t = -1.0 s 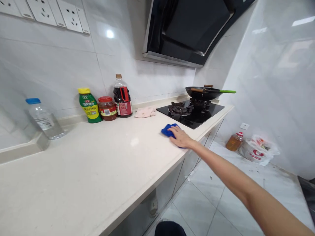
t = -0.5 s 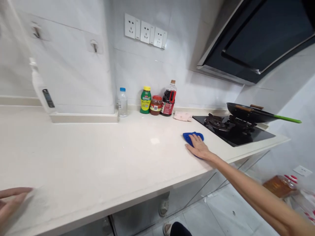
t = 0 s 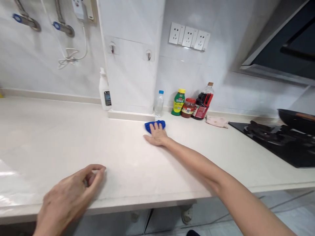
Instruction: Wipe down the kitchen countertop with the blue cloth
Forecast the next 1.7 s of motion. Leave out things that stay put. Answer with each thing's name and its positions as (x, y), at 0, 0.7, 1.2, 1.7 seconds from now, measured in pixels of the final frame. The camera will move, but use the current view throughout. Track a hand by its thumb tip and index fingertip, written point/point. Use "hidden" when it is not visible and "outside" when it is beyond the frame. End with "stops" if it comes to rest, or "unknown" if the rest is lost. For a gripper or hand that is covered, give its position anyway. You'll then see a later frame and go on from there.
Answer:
blue cloth: (155, 127) (100, 159) (195, 185) (172, 187)
left hand: (103, 170)/(101, 172) (84, 170)/(84, 190) (80, 167)/(81, 183) (23, 173)/(43, 170)
right hand: (144, 137)/(151, 125) (104, 176)/(89, 169) (210, 202)/(195, 192) (182, 205)/(179, 194)

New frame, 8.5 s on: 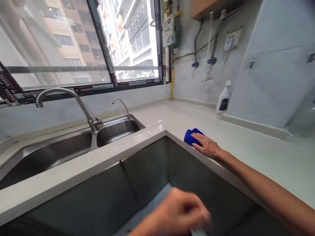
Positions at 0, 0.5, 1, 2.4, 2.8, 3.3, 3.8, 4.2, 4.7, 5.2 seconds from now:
blue cloth: (193, 137) (226, 157) (183, 130) (125, 143) (159, 127) (149, 132) (114, 147) (119, 147) (135, 138) (160, 124)
right hand: (193, 144)/(190, 136) (227, 170)/(221, 153) (181, 135)/(183, 128) (124, 150)/(125, 144) (158, 131)/(158, 128) (141, 134)/(144, 128) (117, 149)/(110, 146) (185, 154)/(177, 151) (191, 157)/(187, 163) (191, 157)/(188, 161)

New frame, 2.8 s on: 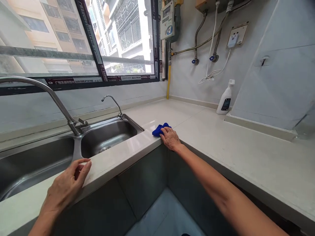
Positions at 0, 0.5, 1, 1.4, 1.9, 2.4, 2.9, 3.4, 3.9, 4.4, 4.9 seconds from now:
blue cloth: (161, 130) (149, 135) (107, 159) (114, 158) (134, 144) (161, 126) (155, 131) (66, 178) outside outside (80, 181)
left hand: (89, 161)/(89, 162) (91, 163)/(90, 160) (97, 172)/(97, 154) (104, 163)/(106, 153) (144, 148)/(136, 140) (169, 128)/(164, 124) (159, 134)/(157, 131) (63, 183)/(66, 176) outside (16, 221)/(8, 215) (88, 186)/(81, 177)
right hand: (160, 135)/(160, 130) (140, 139)/(143, 131) (112, 161)/(101, 158) (195, 160)/(185, 158) (205, 165)/(200, 172) (204, 165)/(201, 170) (203, 166)/(201, 171) (205, 170)/(199, 170) (204, 168)/(200, 171) (203, 168)/(203, 172) (203, 166)/(201, 169)

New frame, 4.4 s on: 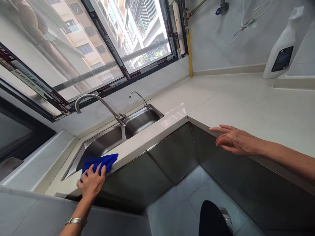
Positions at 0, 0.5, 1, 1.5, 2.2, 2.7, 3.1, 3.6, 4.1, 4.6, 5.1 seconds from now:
blue cloth: (98, 165) (125, 151) (125, 157) (146, 157) (149, 154) (149, 154) (163, 145) (164, 142) (174, 135) (185, 127) (185, 129)
left hand: (104, 166)/(102, 163) (129, 154)/(125, 149) (135, 161)/(127, 155) (150, 159)/(146, 155) (153, 155)/(149, 151) (157, 152)/(153, 148) (166, 145)/(164, 140) (166, 144)/(164, 140) (177, 136)/(175, 132) (188, 128)/(186, 125) (187, 132)/(186, 128)
right hand: (221, 147)/(221, 151) (220, 146)/(219, 148) (221, 144)/(219, 149) (222, 144)/(219, 148) (222, 143)/(218, 148) (222, 144)/(220, 150) (222, 144)/(219, 148) (222, 142)/(219, 148) (221, 141)/(219, 147) (220, 141)/(220, 147) (223, 142)/(218, 147)

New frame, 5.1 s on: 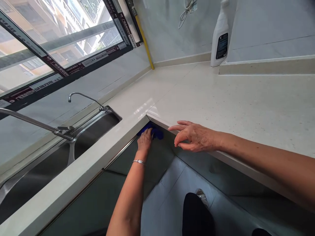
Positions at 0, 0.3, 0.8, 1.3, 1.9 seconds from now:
blue cloth: (150, 131) (135, 149) (118, 168) (126, 158) (121, 163)
left hand: (153, 134)/(152, 129) (137, 152)/(136, 146) (121, 168)/(120, 163) (129, 161)/(128, 155) (126, 168)/(126, 161)
right hand: (181, 144)/(178, 151) (182, 145)/(179, 152) (185, 143)/(179, 148) (213, 172)/(206, 171) (213, 169)/(207, 171)

